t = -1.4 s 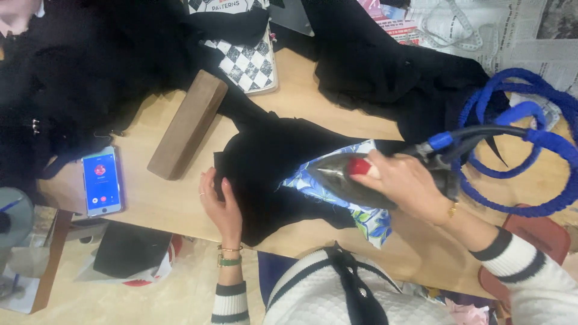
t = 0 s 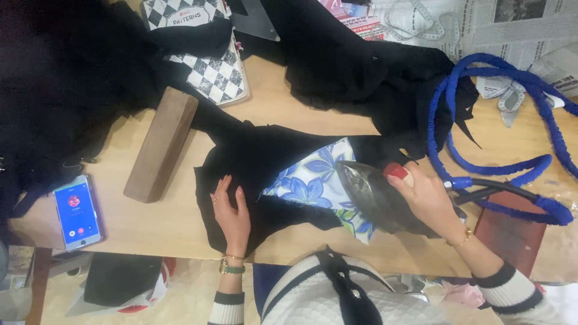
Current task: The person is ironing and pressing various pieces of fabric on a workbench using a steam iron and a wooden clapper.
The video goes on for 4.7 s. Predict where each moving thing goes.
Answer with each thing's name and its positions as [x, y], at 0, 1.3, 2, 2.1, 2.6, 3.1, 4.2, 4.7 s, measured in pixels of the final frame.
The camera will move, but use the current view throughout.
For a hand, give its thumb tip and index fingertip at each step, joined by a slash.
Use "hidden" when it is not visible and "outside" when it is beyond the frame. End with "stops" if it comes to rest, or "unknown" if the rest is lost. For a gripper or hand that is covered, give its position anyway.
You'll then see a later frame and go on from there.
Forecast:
steam iron with red handle and blue hose: [396, 196] [383, 190] [504, 241] [511, 239] stops
wooden clapper block: [162, 144] [161, 146] [333, 171] [333, 171] [333, 170] [162, 172] [149, 173] [149, 173]
black garment piece: [275, 185] [275, 185] [275, 185] [275, 185] [275, 185] [275, 185] [288, 183] [287, 188]
left hand: [239, 189]/[230, 177] [188, 140]/[150, 118] [343, 190]/[363, 159] [344, 191]/[362, 158] [341, 190]/[361, 158] [188, 165]/[158, 141] [251, 173]/[229, 165] [339, 200]/[334, 170]
right hand: [389, 176]/[401, 177] [371, 176]/[387, 167] [514, 221]/[518, 223] [521, 222]/[527, 228] [532, 215]/[528, 215] [381, 165]/[381, 150] [368, 197]/[373, 176] [334, 204]/[337, 180]

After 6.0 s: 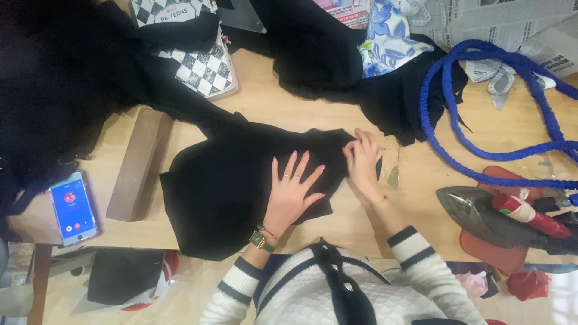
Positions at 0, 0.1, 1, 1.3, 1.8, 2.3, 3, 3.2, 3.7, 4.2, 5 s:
blue floral press cloth: [390, 43] [390, 43] [390, 43] [390, 43] [390, 43] [411, 49] [375, 238] [360, 229] [347, 198] [311, 152] [309, 160]
left hand: [325, 194]/[324, 166] [326, 192]/[325, 164] [313, 173]/[305, 147] [339, 184]/[331, 152] [344, 192]/[344, 164] [344, 194]/[345, 165] [354, 261]/[359, 243] [317, 251]/[313, 243] [291, 222]/[287, 213] [300, 173]/[296, 157] [261, 176]/[249, 152]
right hand: [344, 148]/[347, 151] [348, 138]/[351, 140] [339, 177]/[339, 152] [339, 177]/[339, 153] [356, 84]/[375, 60] [437, 67]/[437, 58] [408, 207]/[395, 211] [398, 208]/[390, 212] [401, 165]/[397, 158] [308, 178]/[307, 154] [496, 214]/[506, 192]

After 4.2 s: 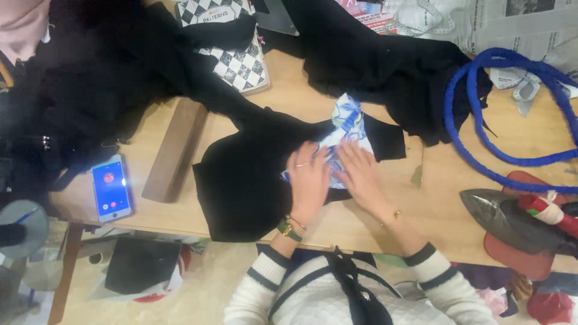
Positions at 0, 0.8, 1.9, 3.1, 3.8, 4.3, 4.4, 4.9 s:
steam iron with red handle and blue hose: [524, 223] [523, 222] [381, 165] [381, 166] [366, 163] [366, 162] [366, 162] [391, 167]
left hand: [330, 164]/[327, 149] [293, 164]/[283, 140] [196, 153]/[165, 139] [191, 147]/[165, 139] stops
right hand: [336, 171]/[335, 148] [524, 219]/[534, 199] [374, 157]/[386, 150] [372, 157]/[386, 147] [356, 158]/[372, 145] [353, 158]/[370, 144] [353, 157]/[369, 144] [382, 159]/[399, 151]

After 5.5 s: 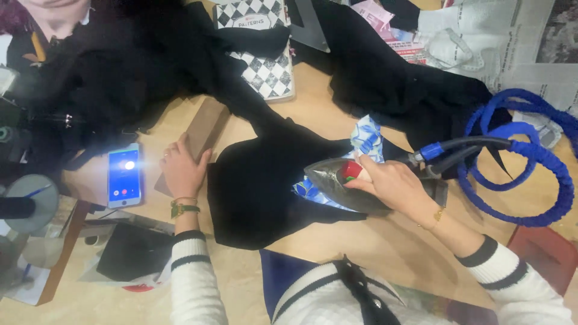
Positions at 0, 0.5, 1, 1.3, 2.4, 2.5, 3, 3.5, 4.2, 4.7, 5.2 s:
steam iron with red handle and blue hose: [366, 185] [418, 201] [531, 284] [552, 288] [543, 286] stops
wooden clapper block: [192, 147] [194, 147] [223, 133] [379, 177] [219, 142] [195, 151] [184, 142] stops
blue floral press cloth: [345, 172] [345, 172] [345, 172] [345, 172] [345, 172] [345, 172] [347, 177] [479, 95] stops
black garment piece: [291, 182] [291, 182] [291, 182] [291, 182] [291, 182] [291, 182] [291, 182] [291, 182] [297, 197] [298, 195] [312, 153]
left hand: [212, 150]/[186, 135] [212, 151]/[189, 130] [241, 144]/[219, 116] [372, 193]/[403, 166] [235, 153]/[220, 127] [212, 156]/[194, 132] [203, 145]/[183, 119] [354, 192]/[351, 162] [296, 179]/[296, 161] [285, 151]/[281, 140] [265, 93]/[267, 86]
right hand: [347, 185]/[362, 167] [408, 187]/[423, 172] [554, 262]/[553, 256] outside [407, 161]/[406, 151] [397, 150]/[396, 142] [379, 139]/[384, 126] [437, 159]/[442, 142] [403, 206]/[396, 181] [381, 175]/[373, 161] [431, 145]/[430, 141]

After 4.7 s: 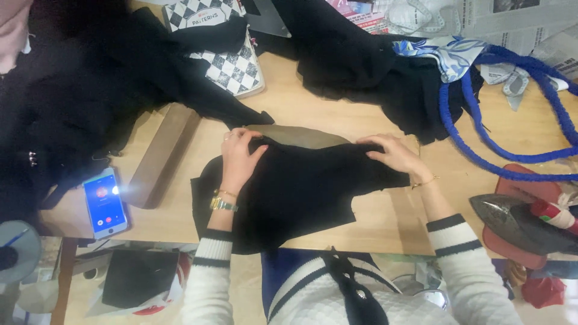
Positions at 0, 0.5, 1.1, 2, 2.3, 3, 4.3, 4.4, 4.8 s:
black garment piece: [289, 188] [294, 144] [292, 149] [287, 156] [300, 153] stops
left hand: [267, 147]/[261, 136] [234, 92]/[234, 84] [234, 195]/[234, 190] [276, 146]/[256, 132] [299, 124]/[296, 123] [339, 196]/[337, 178] [347, 200]/[340, 184] [351, 203]/[344, 186] [346, 210]/[342, 188]
right hand: [367, 152]/[356, 140] [409, 113]/[407, 110] [375, 175]/[364, 172] [363, 159]/[359, 149] [369, 179]/[365, 169] [355, 189]/[358, 169] [356, 194]/[355, 183] [352, 197]/[351, 185] [358, 192]/[355, 181]

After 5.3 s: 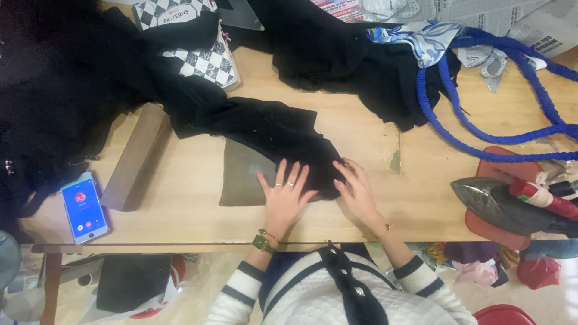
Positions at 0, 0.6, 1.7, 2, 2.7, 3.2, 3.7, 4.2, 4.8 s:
steam iron with red handle and blue hose: [517, 207] [517, 207] [517, 207] [517, 204] [434, 194] [401, 179] [385, 180] [373, 184] [369, 185]
left hand: [317, 191]/[309, 166] [324, 193]/[311, 170] [344, 188]/[325, 164] [347, 189]/[333, 165] [345, 191]/[331, 167] [342, 197]/[331, 171] [325, 195]/[314, 174] [289, 174]/[290, 157] [287, 175]/[287, 156]
right hand: [336, 181]/[334, 163] [334, 162]/[340, 152] [486, 193]/[504, 165] [510, 200]/[526, 186] [432, 191]/[433, 170] [388, 180]/[397, 164] [373, 184]/[380, 165] [358, 189]/[366, 171] [355, 192]/[363, 172]

